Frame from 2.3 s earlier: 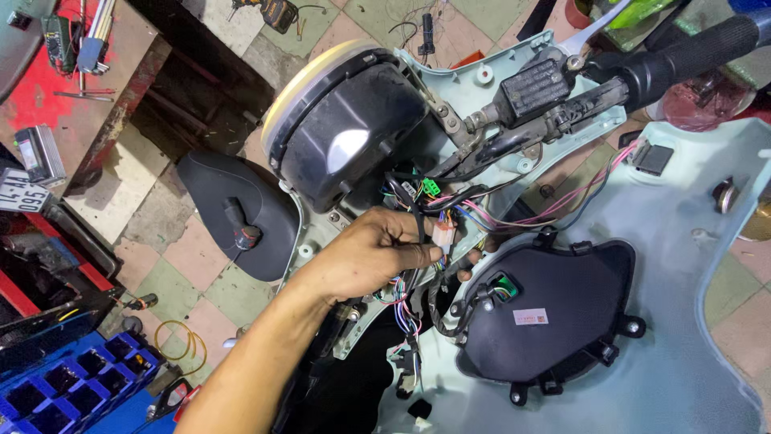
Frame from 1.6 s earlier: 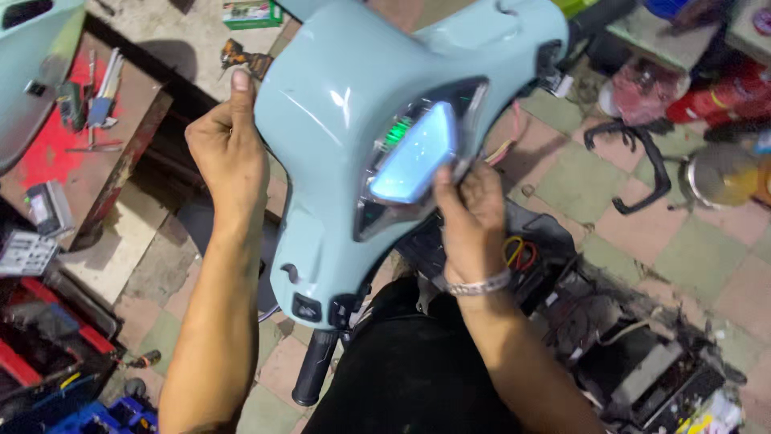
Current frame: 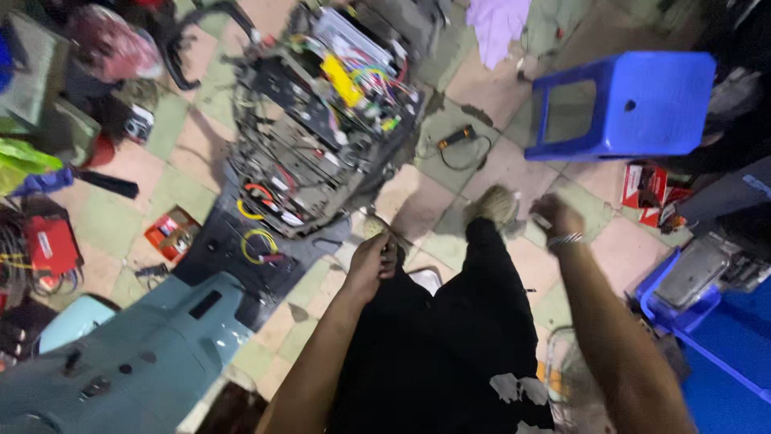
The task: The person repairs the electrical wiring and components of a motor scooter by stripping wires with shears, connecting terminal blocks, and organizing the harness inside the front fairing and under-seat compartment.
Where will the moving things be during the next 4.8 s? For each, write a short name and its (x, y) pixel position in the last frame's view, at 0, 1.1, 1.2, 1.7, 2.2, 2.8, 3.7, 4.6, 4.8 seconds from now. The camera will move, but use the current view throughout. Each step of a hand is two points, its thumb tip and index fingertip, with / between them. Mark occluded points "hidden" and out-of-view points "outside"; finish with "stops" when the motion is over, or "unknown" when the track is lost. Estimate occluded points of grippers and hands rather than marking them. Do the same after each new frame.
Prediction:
blue plastic stool: (626, 106) (475, 211) (449, 220) (454, 231) (443, 229) (443, 229) (429, 213) hidden hidden
left hand: (385, 236)/(388, 248) (414, 226)/(412, 234) (397, 229)/(396, 237) (486, 277)/(479, 288) (545, 332)/(537, 343) (475, 315)/(473, 320) (405, 224)/(404, 234) (295, 243)/(292, 248) (285, 244)/(277, 250)
right hand: (548, 202)/(542, 197) (506, 241)/(506, 226) (482, 250)/(485, 233) (546, 341)/(543, 337) (614, 377)/(620, 370) (581, 290)/(580, 282) (455, 197)/(467, 181) (384, 253)/(381, 235) (380, 250)/(375, 232)

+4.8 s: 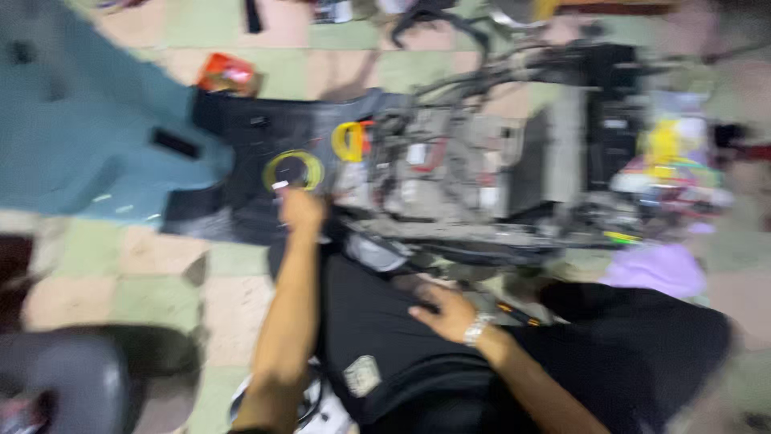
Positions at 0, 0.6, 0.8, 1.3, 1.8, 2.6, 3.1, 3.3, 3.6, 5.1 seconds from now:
shears with orange and yellow handles: (352, 147) (352, 147) (352, 147) (352, 147) (349, 141) (655, 304) (759, 212) (726, 223) (729, 218) (685, 200)
multicolored wire bundle with white plug: (634, 178) (634, 178) (634, 178) (634, 178) (634, 178) (634, 178) (659, 184) (659, 181) (647, 145) (639, 139)
left hand: (319, 193)/(303, 188) (606, 200)/(597, 189) (598, 196)/(589, 187) (347, 179)/(344, 177) (341, 161)/(341, 167) (652, 210)/(606, 231) (685, 171)/(663, 167) (680, 175)/(676, 166) (675, 175)/(673, 166) (673, 172)/(672, 163)
right hand: (414, 314)/(422, 292) (664, 239)/(674, 226) (683, 234)/(709, 214) (447, 301)/(444, 288) (471, 295)/(469, 286) (602, 310)/(635, 287) (678, 212)/(697, 209) (673, 228)/(686, 211) (671, 226)/(696, 213) (640, 224)/(661, 209)

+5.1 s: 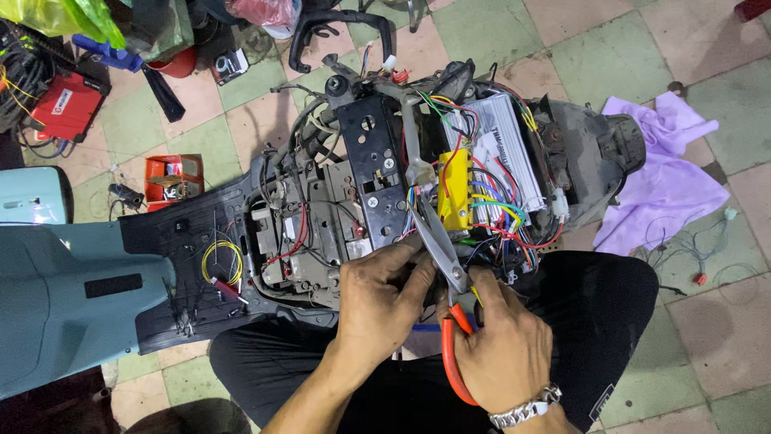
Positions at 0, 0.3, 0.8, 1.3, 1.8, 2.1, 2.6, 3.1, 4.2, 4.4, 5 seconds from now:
shears with orange and yellow handles: (455, 289) (453, 287) (456, 278) (457, 280) (455, 284) (482, 276) (493, 258) (481, 252) (473, 209) (462, 207) (493, 219)
multicolored wire bundle with white plug: (411, 211) (412, 208) (418, 207) (419, 209) (416, 222) (422, 218) (424, 239) (419, 247) (378, 282) (369, 268) (410, 276)
left hand: (433, 259)/(438, 241) (433, 258)/(436, 237) (434, 270)/(437, 237) (436, 269)/(438, 236) (437, 271)/(432, 235) (436, 263)/(432, 227) (425, 236)/(432, 240) (424, 227)/(425, 247) (402, 242)/(403, 209) (375, 237)/(361, 213) (408, 247)/(403, 219)
right hand: (446, 305)/(474, 273) (448, 307)/(472, 269) (444, 312)/(475, 254) (447, 309)/(475, 262) (448, 307)/(472, 272) (446, 285)/(464, 266) (449, 276)/(456, 247) (450, 279)/(444, 249) (441, 239)/(443, 211) (435, 239)/(437, 211) (454, 236)/(466, 205)

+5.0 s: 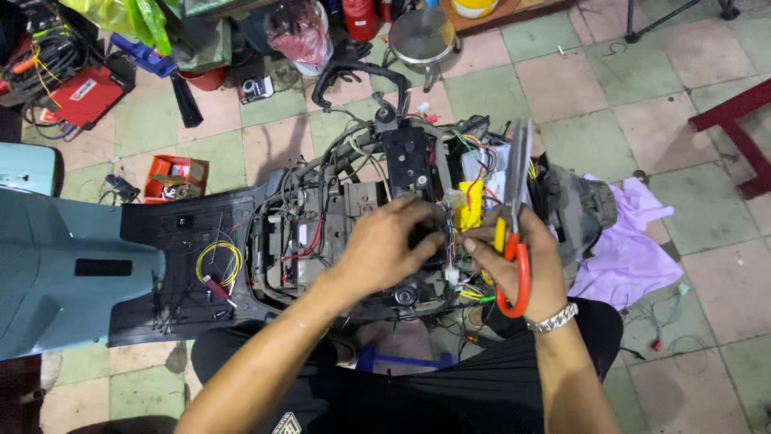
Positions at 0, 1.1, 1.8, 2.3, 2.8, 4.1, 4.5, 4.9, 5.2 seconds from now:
shears with orange and yellow handles: (511, 229) (476, 229) (487, 207) (481, 208) (499, 230) (453, 211) (461, 214) (486, 206) (496, 223)
multicolored wire bundle with white plug: (451, 256) (430, 264) (400, 242) (400, 236) (400, 236) (419, 244) (414, 245) (433, 250) (433, 262)
left hand: (439, 243)/(437, 220) (432, 240)/(423, 240) (404, 219)/(397, 231) (351, 204)/(351, 220) (395, 222)/(393, 199) (420, 201)/(415, 215) (419, 214)/(417, 214) (430, 218)/(439, 198) (440, 225)/(442, 217)
right hand: (474, 243)/(486, 219) (443, 248)/(453, 225) (456, 238)/(458, 210) (456, 237)/(457, 208) (460, 241)/(475, 216) (433, 220)/(454, 198) (433, 223)/(455, 205) (446, 219)/(465, 199) (453, 239)/(472, 215)

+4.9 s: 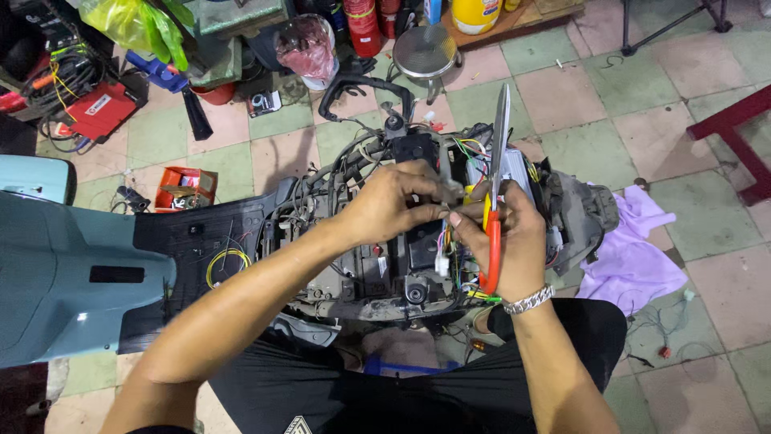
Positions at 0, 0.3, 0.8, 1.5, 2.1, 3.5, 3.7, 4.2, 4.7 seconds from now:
shears with orange and yellow handles: (493, 205) (503, 221) (521, 293) (527, 344) (535, 405) (483, 284) (480, 276) stops
multicolored wire bundle with white plug: (443, 247) (443, 259) (454, 262) (450, 271) (450, 271) (443, 257) stops
left hand: (439, 217)/(448, 198) (449, 224)/(451, 217) (450, 228)/(456, 219) (454, 341)/(456, 331) (333, 294)/(348, 311) (437, 247)/(435, 240) (439, 249)/(437, 239) (441, 250)/(440, 240) (444, 253)/(436, 248)
right hand: (455, 218)/(473, 199) (462, 237)/(480, 214) (480, 296)/(498, 271) (479, 350)/(494, 327) (480, 394)/(496, 376) (462, 304)/(496, 267) (459, 298)/(492, 261) (457, 296)/(491, 259) (458, 286)/(489, 258)

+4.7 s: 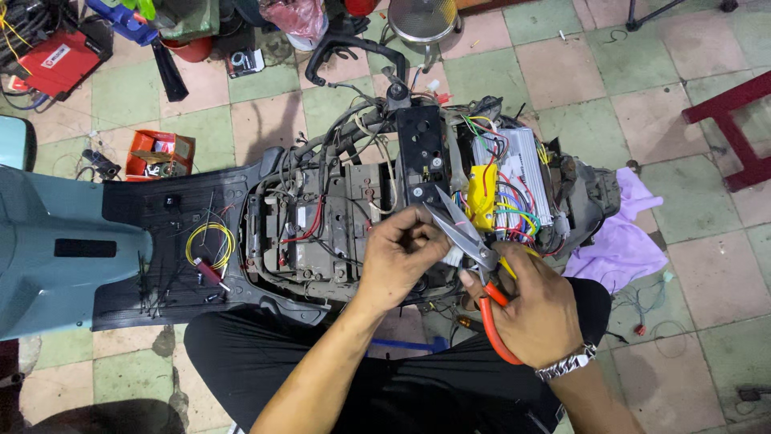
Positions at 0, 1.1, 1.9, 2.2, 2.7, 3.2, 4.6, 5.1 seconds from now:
shears with orange and yellow handles: (485, 263) (493, 252) (500, 264) (501, 265) (504, 268) (497, 287) (477, 256) (347, 322)
multicolored wire bundle with white plug: (453, 247) (446, 240) (444, 241) (446, 242) (452, 245) (463, 253) (442, 262) hidden
left hand: (447, 243)/(440, 237) (443, 233)/(446, 221) (445, 231)/(445, 223) (447, 231)/(433, 232) (453, 233)/(441, 230) (453, 238)/(454, 227) (347, 297)/(347, 294) (334, 354)/(331, 353)
right hand: (463, 279)/(496, 249) (472, 271)/(500, 234) (481, 282)/(514, 247) (486, 284)/(515, 252) (505, 298)/(526, 258) (474, 261)/(511, 231) (450, 269)/(463, 241) (337, 344)/(336, 323)

